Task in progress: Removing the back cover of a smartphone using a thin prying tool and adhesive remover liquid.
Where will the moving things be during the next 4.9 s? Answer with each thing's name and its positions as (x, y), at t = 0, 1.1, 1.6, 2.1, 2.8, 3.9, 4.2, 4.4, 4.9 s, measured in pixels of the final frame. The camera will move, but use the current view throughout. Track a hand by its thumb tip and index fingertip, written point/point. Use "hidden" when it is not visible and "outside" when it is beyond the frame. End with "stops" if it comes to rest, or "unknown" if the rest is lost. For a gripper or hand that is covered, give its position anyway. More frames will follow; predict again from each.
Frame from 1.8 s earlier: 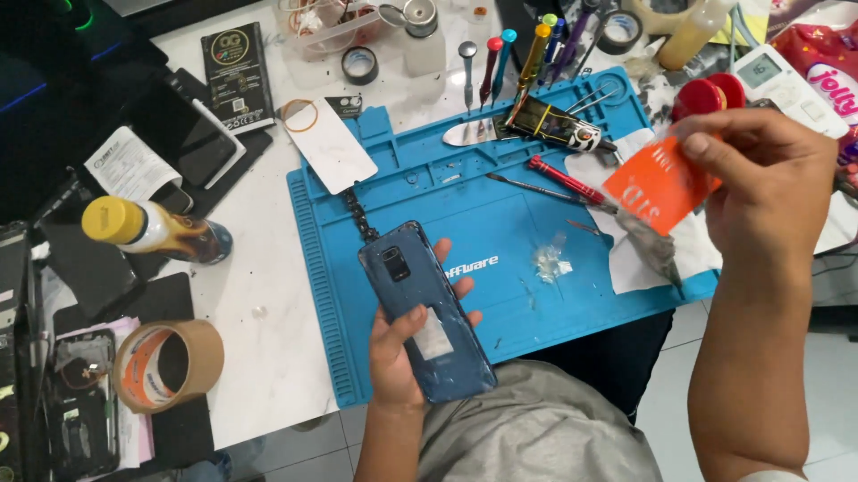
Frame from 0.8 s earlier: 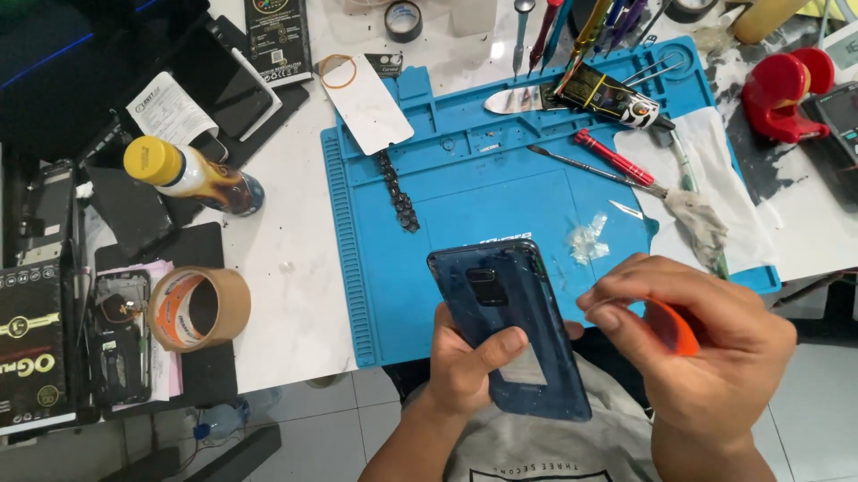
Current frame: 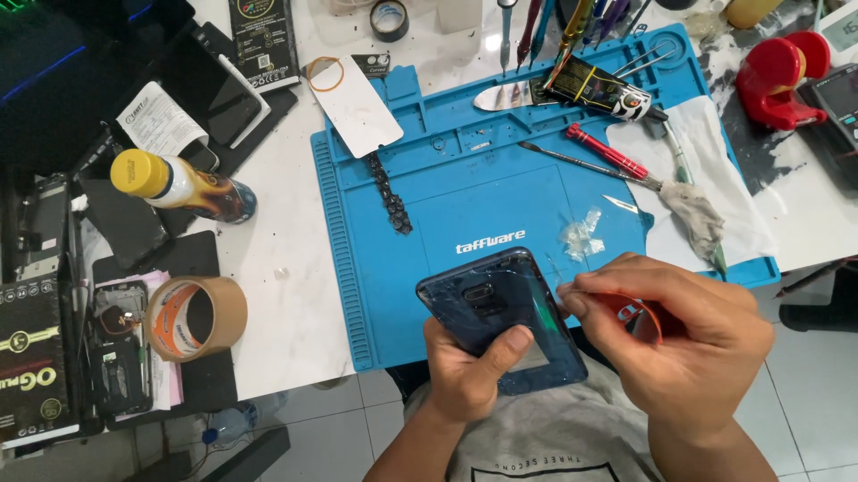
blue smartphone: (503, 321) (498, 306) (495, 293) (499, 295) (497, 294) (509, 311) (511, 326) stops
orange plastic card: (633, 317) (600, 294) (571, 283) (584, 281) (588, 276) (625, 281) (646, 310) (644, 312) (615, 331)
left hand: (525, 326)/(526, 304) (522, 315)/(514, 294) (522, 301)/(514, 281) (522, 301)/(520, 289) (522, 301)/(522, 287) (538, 320)/(544, 283) (544, 337)/(546, 295) (542, 341)/(545, 300) (543, 336)/(548, 307)
right hand: (563, 285)/(584, 280) (557, 254)/(565, 265) (538, 249)/(547, 251) (545, 252)/(551, 257) (545, 253)/(551, 255) (569, 256)/(581, 253) (569, 278)/(593, 280) (571, 280)/(592, 278) (568, 291)/(578, 289)

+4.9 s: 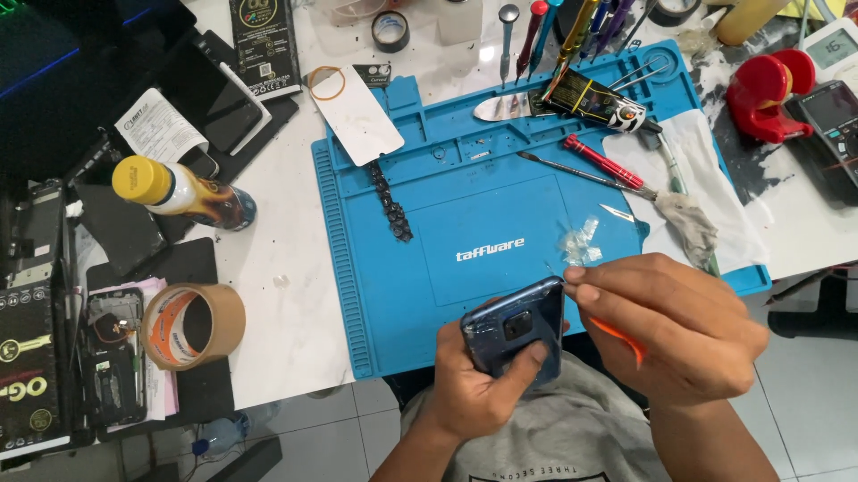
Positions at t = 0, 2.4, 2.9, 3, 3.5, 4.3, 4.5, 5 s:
blue smartphone: (516, 332) (456, 296) stops
orange plastic card: (617, 337) (577, 212) stops
needle-tip squeeze bottle: (748, 17) hidden (564, 330) (564, 330) (562, 331) (564, 332) stops
left hand: (545, 342)/(549, 314) (459, 282)/(459, 248) (462, 286)/(445, 248) stops

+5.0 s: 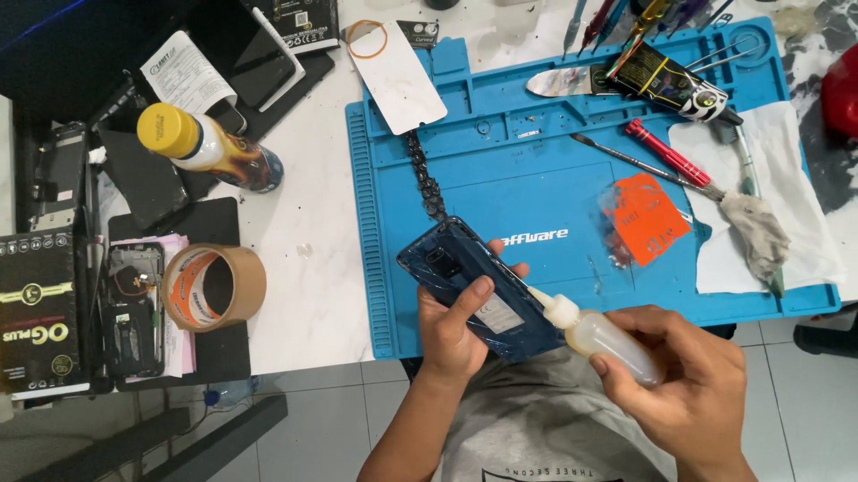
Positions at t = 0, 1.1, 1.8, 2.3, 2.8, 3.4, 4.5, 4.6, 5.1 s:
blue smartphone: (479, 289) (481, 288) (475, 299) (483, 290) (500, 295) stops
orange plastic card: (646, 218) (646, 218) (646, 218) (651, 225) (640, 314) (608, 301) (590, 302) (587, 304) (580, 299)
needle-tip squeeze bottle: (606, 343) (613, 350) (576, 194) (586, 209) stops
left hand: (487, 282)/(474, 240) (489, 281)/(477, 238) (479, 286)/(458, 239) (488, 278)/(484, 257) (520, 288)/(518, 270) (531, 293)/(525, 264) (533, 289)/(528, 260) stops
right hand: (599, 354)/(616, 326) (605, 361)/(624, 331) (559, 215)/(589, 167) (623, 241)/(660, 189) (597, 335)/(643, 265) (576, 288)/(579, 280) (571, 283)/(570, 287) (570, 283)/(567, 287) (561, 282)/(548, 272)

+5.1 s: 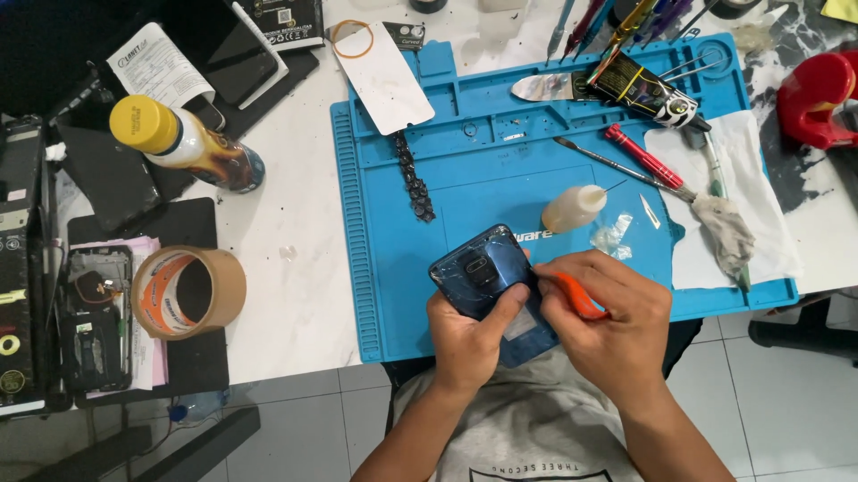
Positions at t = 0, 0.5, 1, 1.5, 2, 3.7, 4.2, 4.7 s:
blue smartphone: (495, 293) (494, 295) (493, 295) (490, 295) (485, 296) (494, 302) (500, 308) (496, 323)
orange plastic card: (576, 293) (575, 291) (568, 295) (561, 297) (673, 265) (667, 205) stops
long glossy white and black plastic sheet: (552, 87) (552, 87) (552, 87) (552, 87) (552, 87) hidden (664, 392) (645, 386)
left hand: (527, 285)/(522, 258) (530, 284)/(517, 256) (533, 286)/(515, 257) (526, 287)/(521, 261) (496, 281)/(488, 256) (502, 289)/(488, 256) (533, 307)/(514, 290) (542, 328)/(500, 296)
right hand: (552, 279)/(539, 270) (540, 264)/(534, 269) (547, 263)/(531, 273) (538, 268)/(537, 274) (616, 264)/(669, 221) (838, 297)/(830, 298) (575, 331)/(595, 330) (554, 322)/(582, 329)

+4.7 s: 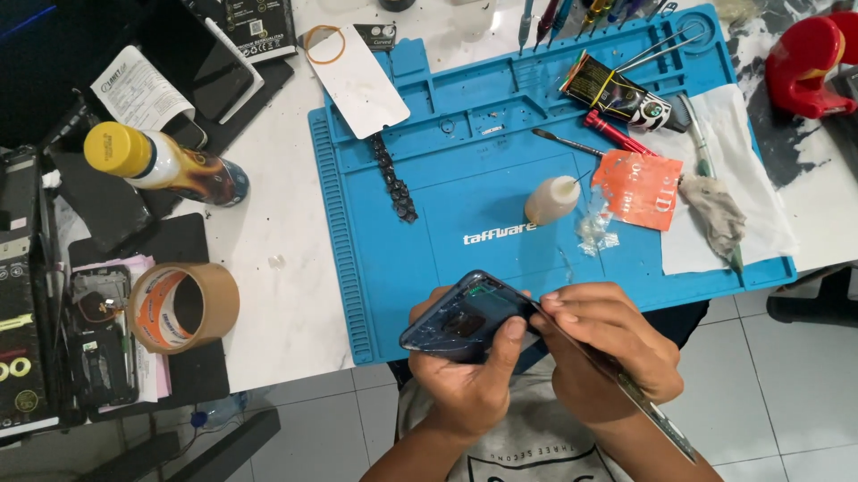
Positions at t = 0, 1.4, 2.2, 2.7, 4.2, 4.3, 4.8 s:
blue smartphone: (472, 321) (478, 345) (477, 346) (477, 337) (519, 366) stops
long glossy white and black plastic sheet: (617, 379) (629, 394) (620, 386) (626, 377) (643, 429) (649, 434) (657, 422)
left hand: (518, 324)/(475, 294) (525, 338)/(514, 311) (521, 337)/(497, 311) (519, 329)/(504, 310) (549, 386)/(554, 321) (553, 395)/(556, 325) (553, 384)/(562, 326)
right hand: (531, 317)/(556, 323) (539, 329)/(568, 334) (535, 316)/(555, 322) (533, 316)/(550, 315) (583, 376)/(590, 367) (586, 381)/(593, 369) (592, 365)/(594, 355)

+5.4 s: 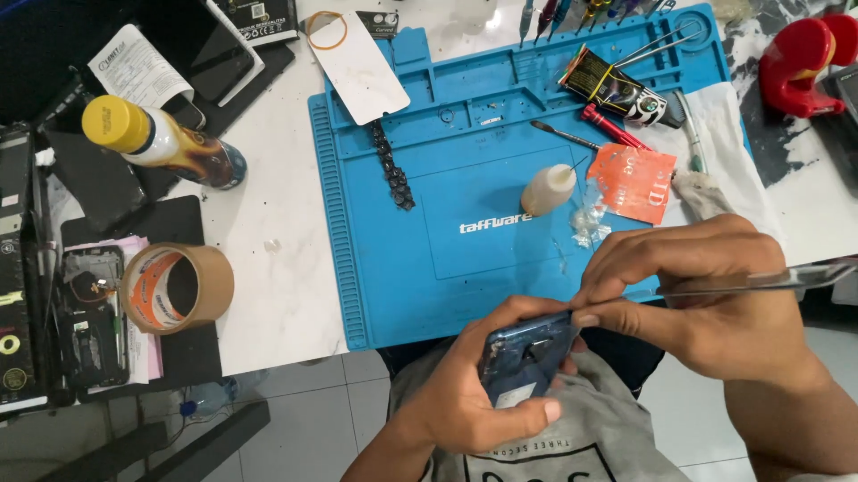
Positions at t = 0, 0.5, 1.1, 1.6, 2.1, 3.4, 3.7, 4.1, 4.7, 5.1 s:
blue smartphone: (526, 361) (522, 373) (523, 373) (537, 359) (529, 351) (471, 316) (462, 312) (464, 318) (467, 318) (473, 322)
needle-tip squeeze bottle: (547, 190) (547, 190) (547, 190) (547, 190) (547, 190) (547, 190) (573, 227) (605, 249) (608, 245) (618, 243)
long glossy white and black plastic sheet: (731, 284) (739, 277) (663, 397) (663, 410) (653, 395) (579, 192) stops
left hand: (558, 404)/(572, 316) (514, 366)/(567, 310) (527, 397)/(566, 314) (545, 387)/(577, 318) (529, 376)/(566, 309) (411, 256)/(490, 221) (414, 270)/(486, 223) (417, 292)/(494, 237) (422, 290)/(497, 236) (431, 291)/(507, 241)
right hand: (577, 325)/(593, 309) (577, 315)/(600, 302) (607, 355)/(601, 336) (603, 361)/(608, 344) (594, 349)/(595, 333) (538, 227)/(566, 161) (561, 235)/(564, 192) (601, 247)/(610, 227) (597, 249)/(614, 223) (615, 242)/(626, 219)

